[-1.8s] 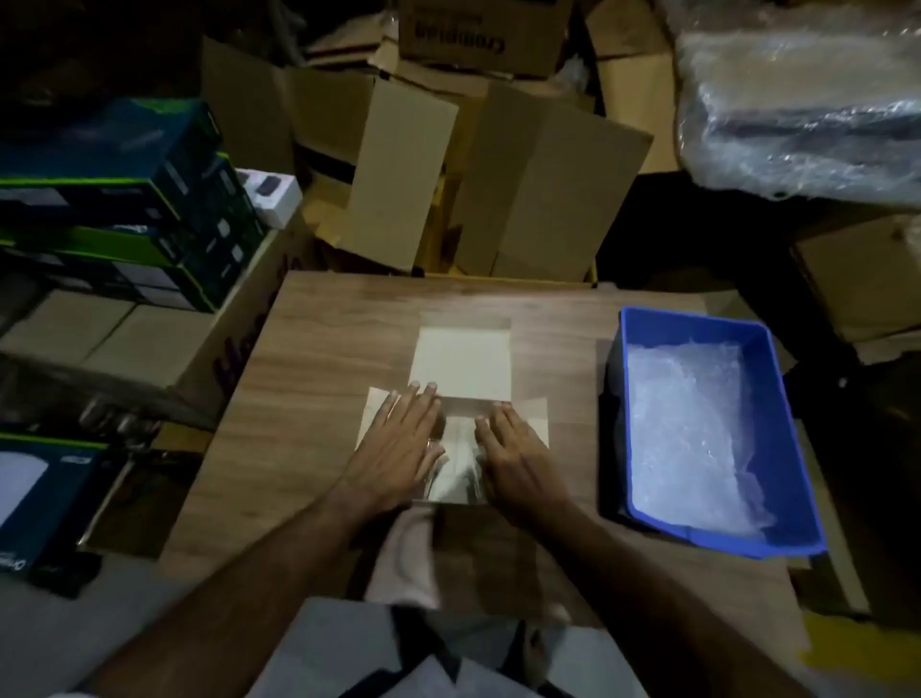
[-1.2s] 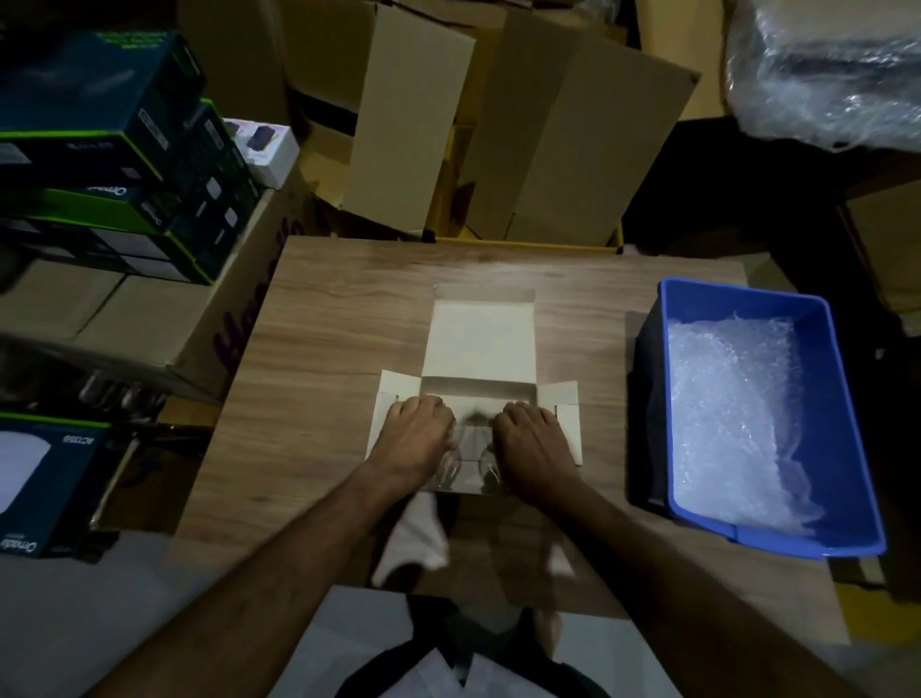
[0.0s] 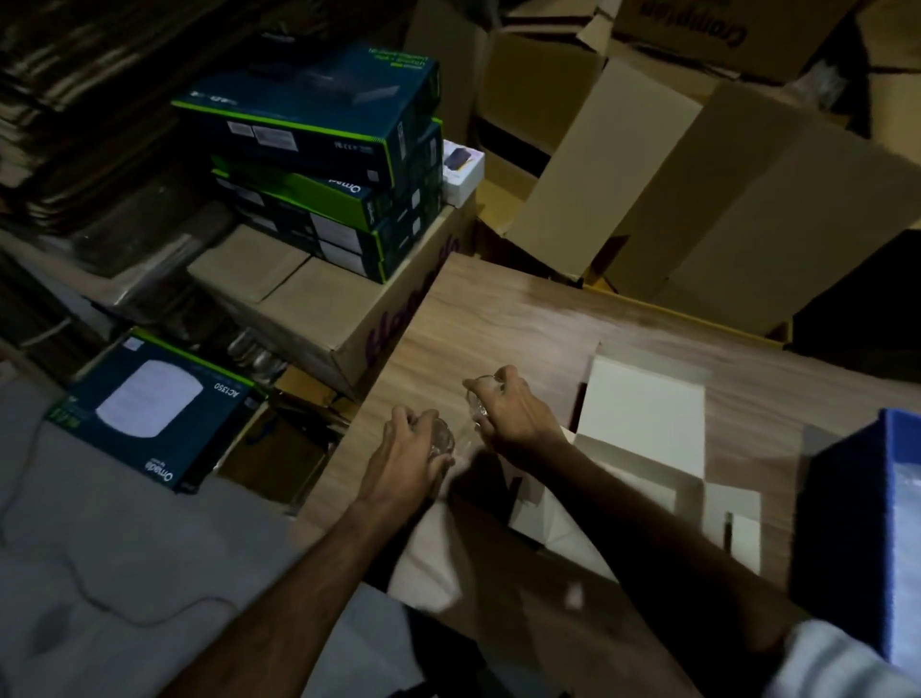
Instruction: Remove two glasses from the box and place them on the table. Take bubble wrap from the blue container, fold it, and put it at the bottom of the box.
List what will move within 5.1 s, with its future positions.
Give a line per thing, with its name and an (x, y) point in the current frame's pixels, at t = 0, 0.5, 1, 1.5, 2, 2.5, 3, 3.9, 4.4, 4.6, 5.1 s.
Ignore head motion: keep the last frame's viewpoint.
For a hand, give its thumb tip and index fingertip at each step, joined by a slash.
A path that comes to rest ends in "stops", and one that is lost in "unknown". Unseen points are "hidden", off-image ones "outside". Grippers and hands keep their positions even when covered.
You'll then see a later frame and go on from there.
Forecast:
bubble wrap sheet: (907, 561) (907, 561) (907, 561) (907, 561) (911, 582) outside outside (786, 513) (721, 519) (694, 519) (674, 525)
left hand: (451, 453)/(437, 410) (462, 441)/(435, 386) (671, 464)/(673, 398) outside (906, 573)/outside (916, 581)/outside outside (736, 439)/(818, 427) (680, 422)/(685, 457) (640, 425)/(654, 459) (609, 441)/(587, 392)
right hand: (478, 419)/(469, 379) (478, 404)/(483, 363) (741, 484)/(776, 433) outside outside/(913, 620) outside outside (897, 564)/(909, 471) outside/(796, 475) (796, 540)/(729, 517) (802, 543)/(857, 477)

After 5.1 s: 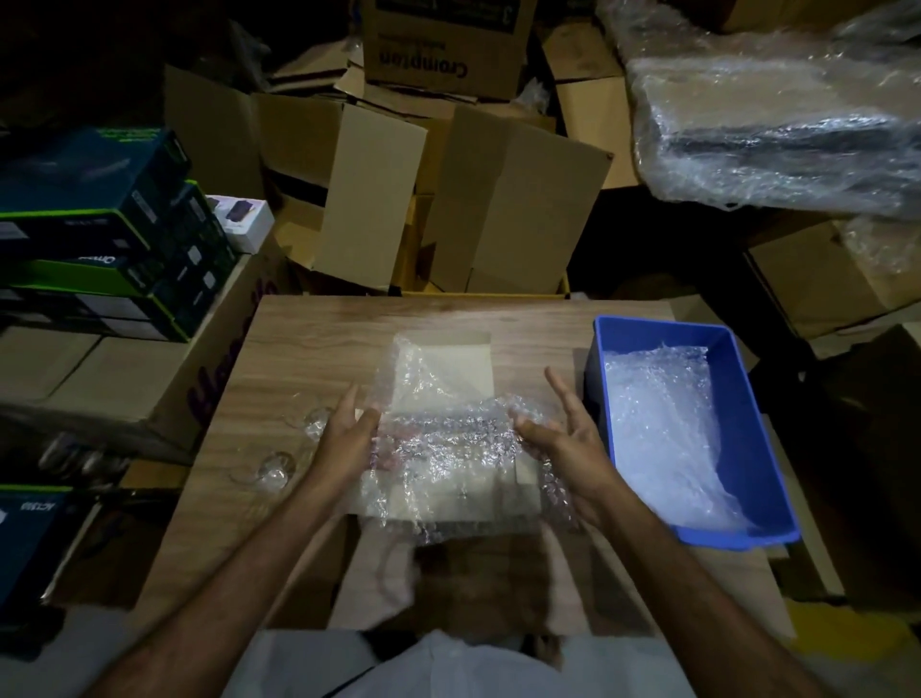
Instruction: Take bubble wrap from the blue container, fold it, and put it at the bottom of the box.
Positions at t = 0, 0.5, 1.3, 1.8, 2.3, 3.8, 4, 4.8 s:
bubble wrap sheet: (453, 453) (454, 456) (449, 440) (455, 422) (439, 453) (440, 469) stops
left hand: (376, 405)/(358, 374) (379, 447)/(395, 397) (391, 440)/(382, 444) (436, 422)/(436, 421) (420, 469)/(406, 400) (437, 475)/(433, 443) (424, 490)/(427, 445) (413, 489)/(432, 440)
right hand: (513, 426)/(543, 369) (531, 440)/(522, 394) (523, 402)/(522, 405) (546, 363)/(478, 389) (462, 473)/(471, 402) (453, 494)/(449, 470) (467, 488)/(464, 464) (464, 481)/(459, 456)

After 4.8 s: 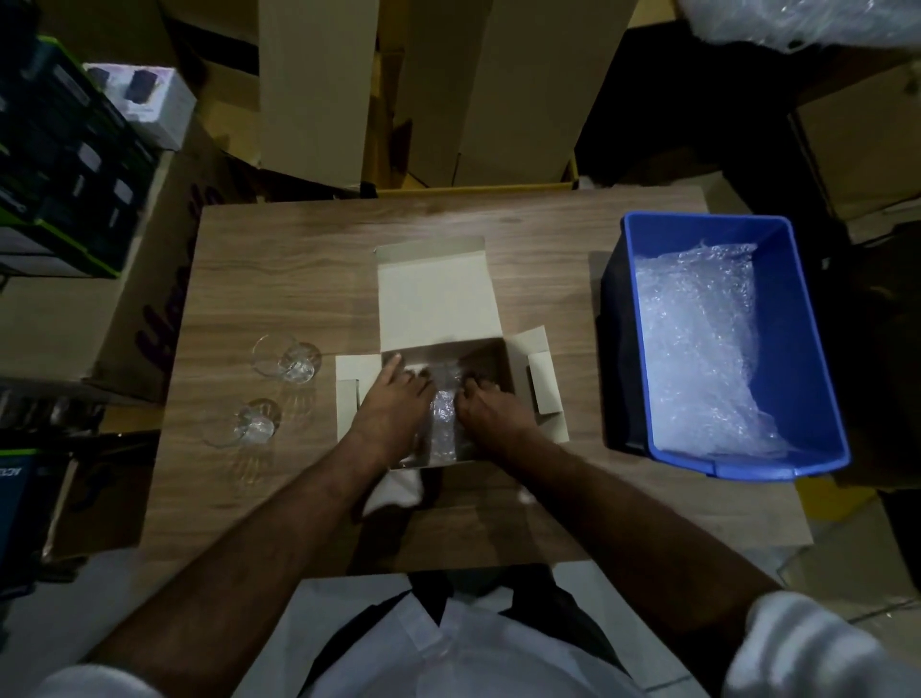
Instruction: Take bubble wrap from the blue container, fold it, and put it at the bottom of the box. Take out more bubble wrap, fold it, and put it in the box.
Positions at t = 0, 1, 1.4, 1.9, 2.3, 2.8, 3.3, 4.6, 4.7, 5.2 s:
bubble wrap sheet: (445, 412) (490, 423) (490, 423) (490, 423) (490, 423) (490, 423) hidden hidden hidden hidden
bubble wrap sheet: (701, 351) (701, 351) (693, 346) (704, 348) (731, 350) (716, 343) (551, 413) (452, 409) (453, 403) (477, 378)
left hand: (417, 431)/(433, 374) (690, 366)/(677, 307) (663, 361)/(670, 304) (658, 363)/(669, 303) (682, 361)/(702, 294) (679, 328)/(698, 306) (436, 315)/(457, 338) (403, 426)/(394, 353) (400, 426)/(391, 360) (385, 379)/(388, 360)
right hand: (473, 418)/(465, 390) (697, 425)/(720, 363) (706, 408)/(685, 390) (729, 379)/(712, 377) (774, 381)/(767, 358) (747, 369)/(750, 314) (687, 334)/(597, 325) (508, 398)/(517, 329) (506, 393)/(514, 323) (544, 329)/(538, 317)

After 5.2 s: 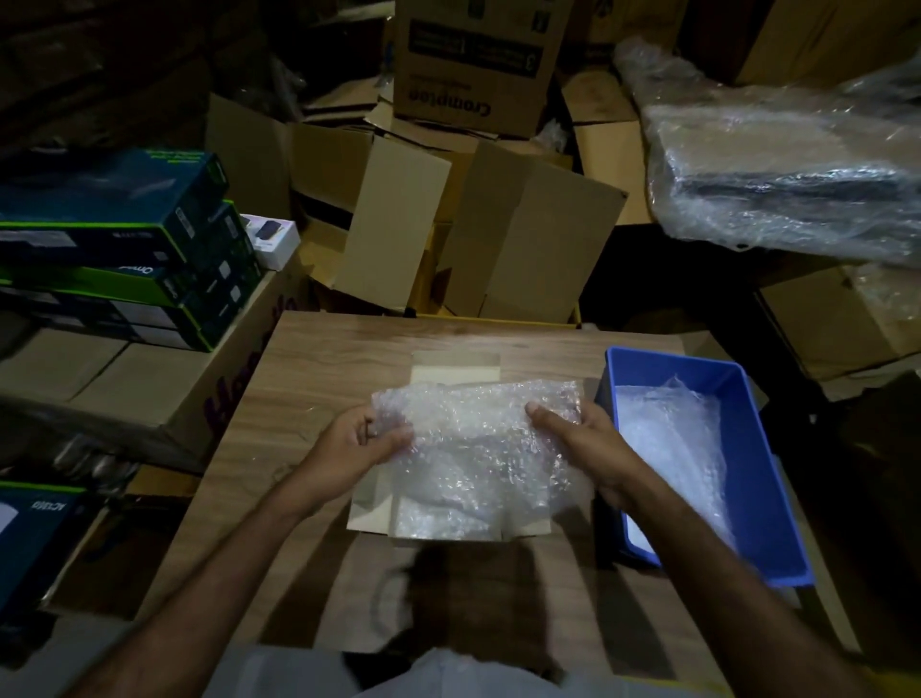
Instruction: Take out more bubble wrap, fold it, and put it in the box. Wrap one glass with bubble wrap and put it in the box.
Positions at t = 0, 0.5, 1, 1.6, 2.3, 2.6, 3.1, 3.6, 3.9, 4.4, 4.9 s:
bubble wrap sheet: (478, 446) (454, 468) (450, 484) stops
left hand: (408, 435)/(412, 424) (425, 483)/(413, 433) (435, 499)/(417, 451) (425, 495)/(439, 453) (435, 527)/(439, 454) (427, 536)/(428, 486) (330, 478)/(311, 435) (275, 487)/(267, 471) (275, 484)/(268, 467) (276, 484)/(269, 473) (290, 490)/(278, 472)
right hand: (530, 409)/(529, 406) (482, 489)/(498, 436) (490, 517)/(491, 474) (476, 494)/(474, 458) (470, 516)/(471, 465) (474, 498)/(466, 450) (394, 455)/(379, 419) (314, 443)/(315, 426) (315, 447)/(321, 436) (316, 445)/(327, 441) (321, 452)/(328, 443)

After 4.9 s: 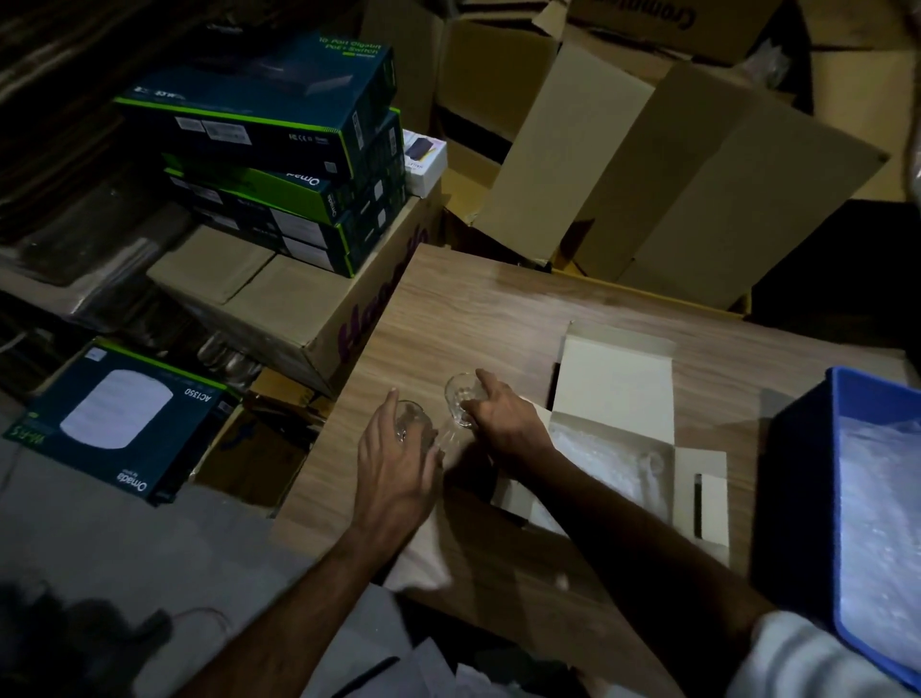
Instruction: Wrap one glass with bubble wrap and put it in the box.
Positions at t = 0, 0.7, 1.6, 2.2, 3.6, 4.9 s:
clear drinking glass: (465, 397) (470, 403) (627, 475) (644, 487) (684, 497) hidden
bubble wrap sheet: (881, 533) (881, 533) (881, 533) (881, 533) (861, 523) (765, 440)
left hand: (433, 451)/(421, 428) (444, 449)/(438, 421) (581, 477)/(598, 416) (590, 498)/(629, 443) (852, 560)/(870, 511) (745, 365)/(781, 355)
right hand: (465, 416)/(468, 405) (482, 443)/(481, 427) (627, 516)/(627, 494) (631, 527)/(638, 496) outside/(917, 562) outside/(905, 420)

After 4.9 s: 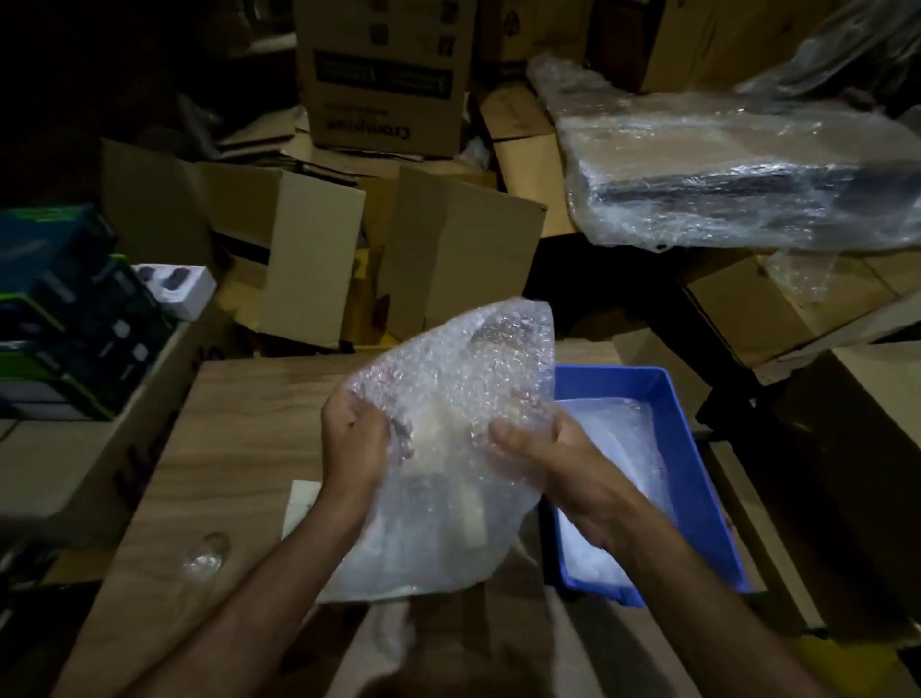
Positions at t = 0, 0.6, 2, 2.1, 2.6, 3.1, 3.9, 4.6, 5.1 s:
bubble wrap sheet: (443, 449) (394, 514) (382, 514) (380, 517) (390, 563) (377, 531) (390, 550) (428, 515) (404, 528)
left hand: (379, 401)/(395, 386) (332, 478)/(314, 410) (340, 548)/(333, 466) (345, 550)/(340, 473) (346, 593)/(359, 563) (337, 531)/(349, 507) (368, 580)/(371, 510) (404, 565)/(382, 495) (419, 546)/(404, 497)
right hand: (490, 433)/(493, 404) (422, 489)/(433, 431) (400, 537)/(454, 420) (392, 568)/(425, 433) (405, 512)/(407, 500) (391, 539)/(393, 501) (402, 571)/(405, 515) (428, 517)/(427, 496) (417, 517)/(407, 496)

